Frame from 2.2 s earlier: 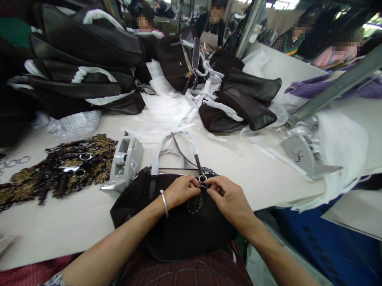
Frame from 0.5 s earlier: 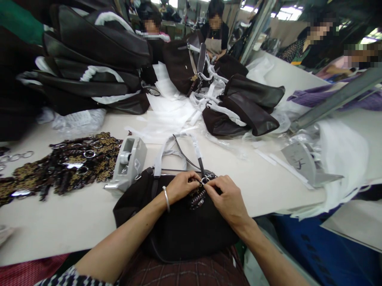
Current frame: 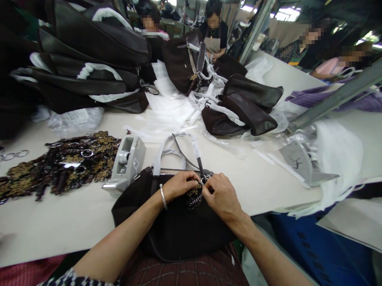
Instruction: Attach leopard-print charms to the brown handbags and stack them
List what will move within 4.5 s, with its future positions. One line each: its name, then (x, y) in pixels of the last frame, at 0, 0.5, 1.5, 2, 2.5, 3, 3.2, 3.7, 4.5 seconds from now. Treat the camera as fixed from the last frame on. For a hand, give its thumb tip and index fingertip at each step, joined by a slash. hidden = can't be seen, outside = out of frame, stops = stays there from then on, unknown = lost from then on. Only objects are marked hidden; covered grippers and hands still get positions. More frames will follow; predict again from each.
dark brown handbag: (174, 223) (174, 223) (174, 223) (175, 221) (177, 219) stops
left hand: (197, 185)/(201, 185) (199, 181)/(198, 185) (199, 178)/(204, 173) (204, 180)/(207, 176) (202, 180)/(206, 176) (203, 179)/(206, 170) (205, 181)/(209, 170) (205, 181)/(210, 172) (205, 181)/(209, 174)
right hand: (207, 185)/(208, 191) (203, 184)/(206, 189) (211, 180)/(206, 178) (210, 179)/(208, 180) (211, 179)/(209, 182) (216, 180)/(211, 178) (215, 181)/(211, 182) (211, 181)/(208, 181) (221, 180)/(219, 177)

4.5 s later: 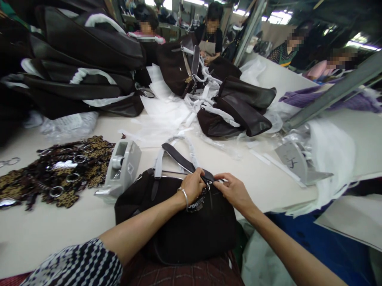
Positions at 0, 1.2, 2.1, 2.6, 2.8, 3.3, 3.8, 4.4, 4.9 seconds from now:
left hand: (202, 184)/(205, 176) (210, 188)/(204, 179) (210, 190)/(204, 185) (209, 188)/(203, 182) (209, 186)/(203, 181) (203, 192)/(201, 186) (201, 192)/(200, 193) stops
right hand: (217, 182)/(215, 179) (213, 187)/(212, 181) (211, 191)/(210, 184) (211, 192)/(212, 185) (210, 195)/(210, 186) (208, 195)/(207, 188) stops

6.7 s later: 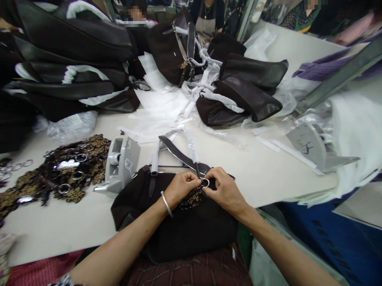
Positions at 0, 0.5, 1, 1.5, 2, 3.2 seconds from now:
leopard-print charm with ring: (193, 197) (194, 197) (192, 195) (191, 192) (188, 187) (190, 193)
left hand: (202, 182)/(197, 185) (201, 182)/(198, 183) (207, 180)/(208, 180) (197, 171)/(195, 175) (187, 162)/(188, 164) (191, 169)/(193, 170)
right hand: (207, 186)/(206, 182) (205, 175)/(203, 172) (208, 168)/(209, 172) (213, 164)/(211, 168) (197, 171)/(196, 169) (194, 171)/(199, 165)

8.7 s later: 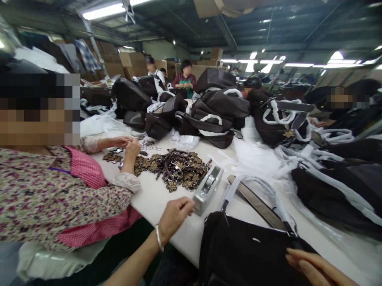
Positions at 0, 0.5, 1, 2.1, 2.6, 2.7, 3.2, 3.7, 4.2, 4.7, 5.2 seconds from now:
leopard-print charm with ring: hidden hidden (184, 166) (192, 185) (286, 263) (286, 262) (281, 263) (289, 268) (296, 269) (278, 253) (280, 254)
left hand: (192, 202)/(195, 206) (181, 154)/(178, 154) (185, 163)/(185, 161) (195, 169)/(191, 174) (307, 262)/(306, 243) (302, 265)/(300, 242) (289, 258)/(284, 239) (280, 249)/(278, 240) (287, 251)/(279, 259) (276, 237)/(270, 247) (271, 230)/(266, 239)

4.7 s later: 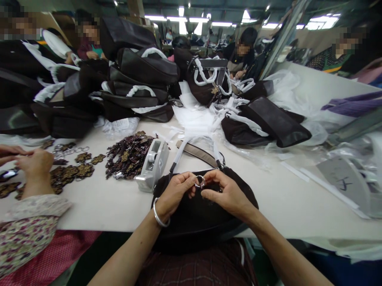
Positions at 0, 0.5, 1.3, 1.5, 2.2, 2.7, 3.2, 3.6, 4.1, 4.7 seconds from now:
leopard-print charm with ring: (202, 187) (202, 187) (197, 184) (200, 189) (193, 175) (201, 181) (203, 182) (201, 183) (201, 182) (211, 188)
left hand: (198, 177)/(198, 186) (194, 174)/(195, 181) (194, 174)/(195, 183) (196, 175)/(195, 187) (198, 176)/(199, 183) (202, 184)/(208, 172) (204, 187)/(208, 173) (202, 187)/(204, 171) (203, 188)/(204, 171) (212, 185)/(213, 184)
right hand: (204, 192)/(204, 181) (196, 193)/(195, 183) (198, 191)/(200, 183) (203, 186)/(201, 182) (200, 180)/(200, 177) (212, 179)/(209, 181) (214, 180)/(212, 181) (212, 181)/(210, 182) (211, 183)/(209, 180) (217, 191)/(216, 190)

